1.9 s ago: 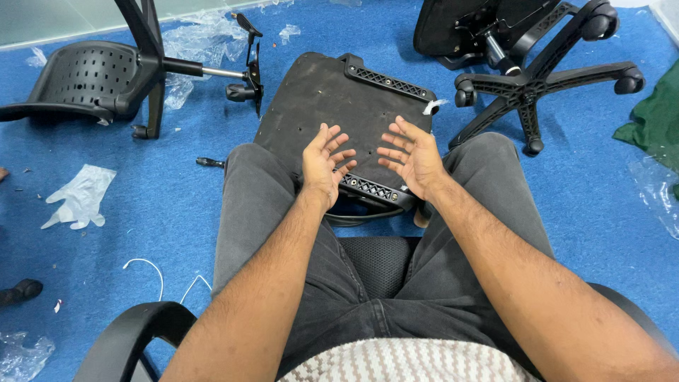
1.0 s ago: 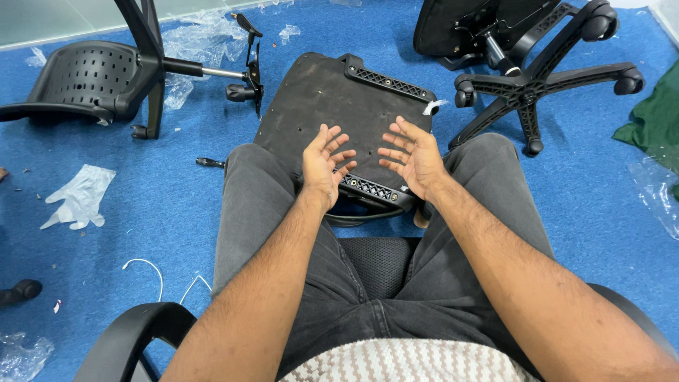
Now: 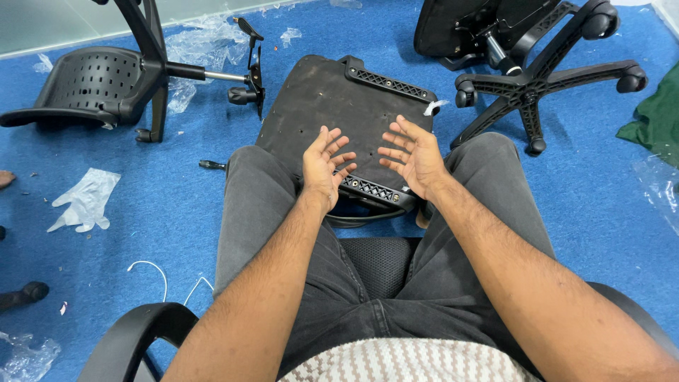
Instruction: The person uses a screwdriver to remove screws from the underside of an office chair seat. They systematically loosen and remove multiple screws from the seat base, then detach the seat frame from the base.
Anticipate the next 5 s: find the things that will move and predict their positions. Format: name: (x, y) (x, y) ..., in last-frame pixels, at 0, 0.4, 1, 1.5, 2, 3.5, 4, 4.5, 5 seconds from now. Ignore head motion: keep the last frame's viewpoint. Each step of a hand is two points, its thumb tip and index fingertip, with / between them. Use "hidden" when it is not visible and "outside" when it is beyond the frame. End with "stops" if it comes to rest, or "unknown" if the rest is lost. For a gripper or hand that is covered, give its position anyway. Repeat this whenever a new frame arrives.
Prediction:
black-handled screwdriver: (217, 166) (217, 166) (217, 166) (217, 166) (217, 166) (217, 166) (217, 166) (217, 166) (156, 79)
left hand: (322, 128)/(339, 130) (322, 128)/(340, 131) (321, 129)/(339, 132) (323, 127)/(339, 130) (323, 125)/(339, 128) (269, 80)/(271, 94) (260, 108)/(252, 117) (231, 135)/(217, 123) (183, 122)/(171, 93)
right hand: (403, 117)/(390, 126) (402, 117)/(391, 126) (397, 114)/(386, 122) (396, 112)/(384, 121) (387, 115)/(375, 123) (330, 78)/(330, 81) (312, 62)/(311, 63) (301, 56)/(299, 57) (284, 27)/(261, 33)

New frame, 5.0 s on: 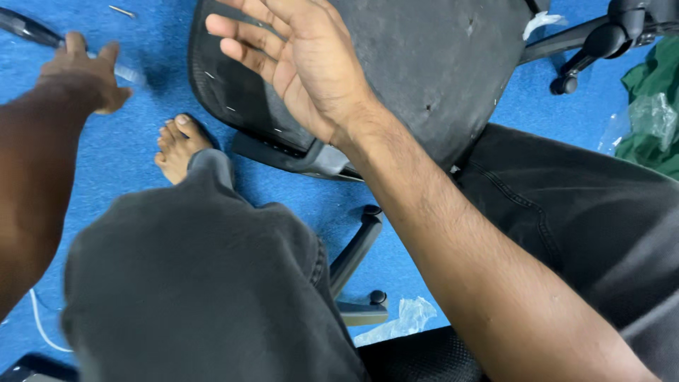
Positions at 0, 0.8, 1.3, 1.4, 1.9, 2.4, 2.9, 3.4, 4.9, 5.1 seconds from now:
black-handled screwdriver: (53, 40) (165, 142) (201, 118) (215, 113) (311, 152) (322, 168) (368, 147) (372, 141) (323, 135) (321, 134)
left hand: (123, 90)/(103, 44) (172, 148)/(170, 149) (199, 105)/(203, 103) (202, 93)/(208, 92) (288, 149)/(291, 143) (305, 167)/(313, 165) (319, 169)/(308, 174) (330, 184)/(317, 161) (328, 174)/(313, 154) (323, 178)/(313, 151)
right hand: outside (301, 44)/(284, 49) (363, 138)/(354, 149) (368, 143)/(361, 153) (337, 156)/(347, 172) (350, 154)/(351, 168) (372, 140)/(384, 135) (376, 133)/(387, 128) (332, 126)/(348, 121) (331, 133)/(334, 120)

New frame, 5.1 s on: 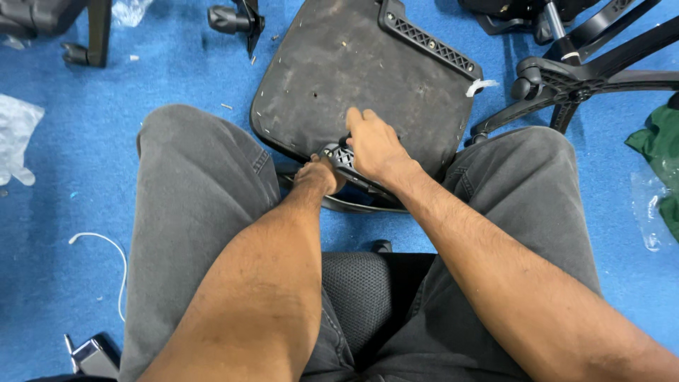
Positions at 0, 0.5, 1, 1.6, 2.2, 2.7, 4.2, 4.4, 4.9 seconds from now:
black-handled screwdriver: (344, 142) (341, 144) (344, 145) (343, 140) (339, 140) hidden (344, 141) (346, 127) (340, 136)
left hand: (329, 184)/(320, 153) (336, 175)/(320, 158) (329, 182)/(323, 157) (331, 183)/(324, 158) (330, 182)/(325, 162) (333, 181)/(325, 158) (342, 174)/(324, 153) (343, 172)/(325, 154) (344, 169)/(327, 154)
right hand: (350, 138)/(353, 124) (342, 130)/(355, 124) (350, 124)/(364, 133) (344, 131)/(346, 117) (340, 126)/(354, 123) (335, 124)/(354, 123) (360, 147)/(347, 141) (342, 137)/(347, 121) (342, 129)/(351, 120)

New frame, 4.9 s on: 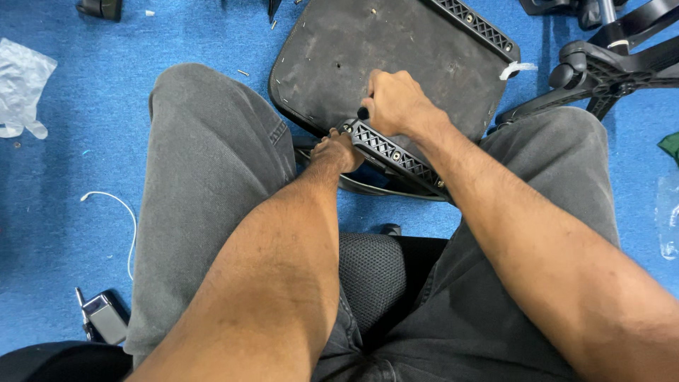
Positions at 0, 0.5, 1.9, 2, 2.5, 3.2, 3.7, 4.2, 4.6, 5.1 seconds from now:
black-handled screwdriver: (363, 114) (363, 116) (369, 101) (366, 102) (361, 109) (359, 107) (360, 114) (361, 114) (369, 117) (363, 106)
left hand: (362, 150)/(344, 133) (361, 147)/(346, 132) (366, 127)/(357, 108) (366, 117)/(364, 105) (371, 109)/(369, 88) (368, 120)/(357, 100) (364, 126)/(352, 106) (365, 120)/(368, 106) (332, 125)/(333, 128) (347, 132)/(334, 139)

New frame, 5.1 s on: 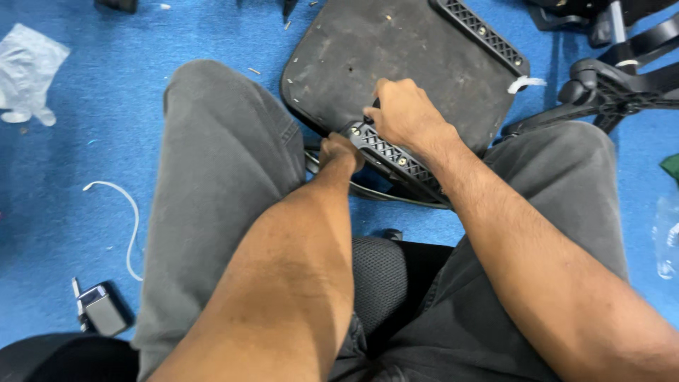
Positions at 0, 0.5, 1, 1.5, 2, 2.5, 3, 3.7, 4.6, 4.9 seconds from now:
black-handled screwdriver: (370, 115) (369, 112) (366, 111) (378, 120) (381, 114) (385, 117) (418, 174) (423, 182) (409, 189) (409, 193)
black office chair seat with armrests: (401, 72) (401, 72) (401, 72) (395, 73) (394, 75) (387, 86) (404, 166) (425, 195) (444, 185) (452, 190)
left hand: (350, 139)/(337, 145) (342, 164)/(322, 133) (350, 146)/(319, 137) (309, 128)/(325, 146) (338, 125)/(340, 141) (323, 120)/(337, 150) (338, 166)/(340, 198) (321, 158)/(322, 193) (316, 153)/(313, 193) (316, 152)/(310, 199)
right hand: (366, 112)/(380, 94) (372, 91)/(386, 93) (371, 98)/(384, 101) (381, 110)/(391, 112) (377, 103)/(391, 106) (391, 88)/(412, 99) (425, 130)/(449, 151) (442, 147)/(464, 164) (427, 161)/(436, 155) (427, 171)/(445, 153)

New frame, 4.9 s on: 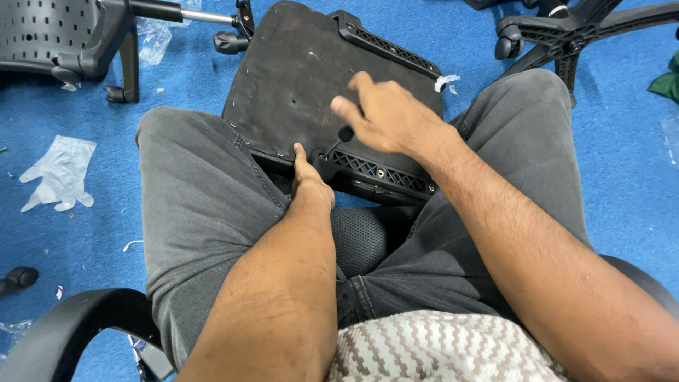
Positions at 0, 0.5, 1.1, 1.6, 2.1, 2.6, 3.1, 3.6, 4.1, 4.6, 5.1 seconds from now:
right hand: (348, 112)/(362, 99) (339, 109)/(354, 96) (354, 111)/(374, 90) (351, 108)/(362, 85) (360, 114)/(377, 87) (359, 127)/(360, 82) (355, 123)/(361, 81) (357, 112)/(367, 100) (368, 118)/(372, 114) (358, 118)/(367, 102) (343, 110)/(355, 101)

